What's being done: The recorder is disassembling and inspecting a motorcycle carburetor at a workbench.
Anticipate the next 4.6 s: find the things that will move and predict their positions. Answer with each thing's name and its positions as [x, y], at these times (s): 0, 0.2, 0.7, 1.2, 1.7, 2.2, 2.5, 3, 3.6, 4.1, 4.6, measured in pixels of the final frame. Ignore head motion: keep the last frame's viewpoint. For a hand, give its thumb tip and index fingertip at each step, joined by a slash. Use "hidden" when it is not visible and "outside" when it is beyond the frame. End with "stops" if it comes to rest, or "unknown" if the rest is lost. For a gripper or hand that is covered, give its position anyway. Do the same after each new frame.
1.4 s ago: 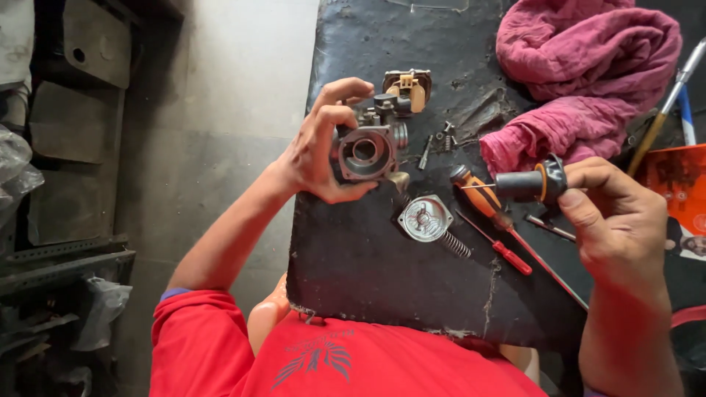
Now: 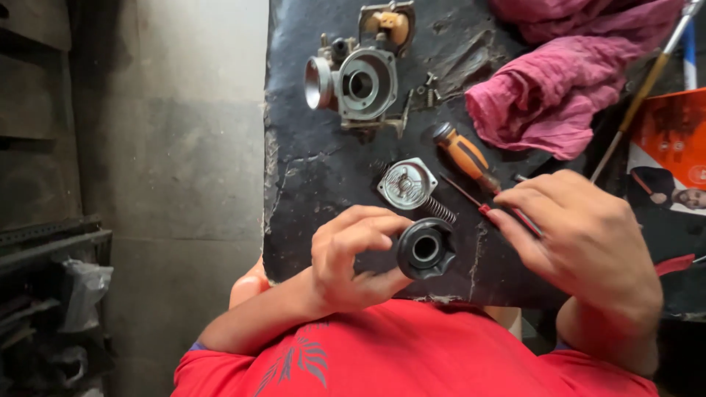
black carburetor slide with diaphragm: [425, 248] [409, 255] [386, 239] [387, 235] [389, 236] [357, 226] [331, 233] [342, 238] [335, 241] [326, 260] [325, 260]
small red screwdriver: [484, 210] [484, 204] [535, 228] [455, 268] [434, 251] [465, 319] [475, 317] [470, 311] [449, 268] [450, 258] [375, 253]
left hand: [426, 256]/[382, 236] [411, 255]/[359, 255] [390, 241]/[341, 244] [388, 234]/[343, 239] [392, 234]/[344, 239] [366, 227]/[315, 241] [351, 224]/[289, 253] [361, 228]/[301, 250] [351, 236]/[297, 248] [343, 257]/[287, 268] [344, 265]/[285, 270]
right hand: [493, 217]/[504, 203] [485, 215]/[506, 208] [538, 235]/[558, 225] [481, 304]/[503, 284] [456, 283]/[506, 259] [491, 327]/[511, 318] [534, 325]/[524, 307] [519, 316]/[512, 304] [489, 287]/[495, 263] [531, 246]/[506, 235] [443, 261]/[444, 240]

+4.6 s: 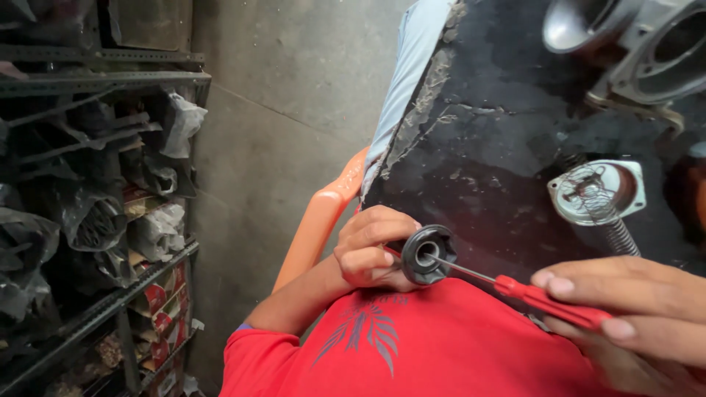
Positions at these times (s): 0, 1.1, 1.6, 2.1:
small red screwdriver: [507, 286] [487, 271] [487, 268] [507, 273]
left hand: [440, 267]/[385, 248] [444, 246]/[385, 248] [441, 242]/[380, 245] [445, 251]/[380, 245]
right hand: [568, 321]/[602, 312] [511, 304]/[554, 290] [537, 307]/[549, 295] [558, 303]/[600, 300]

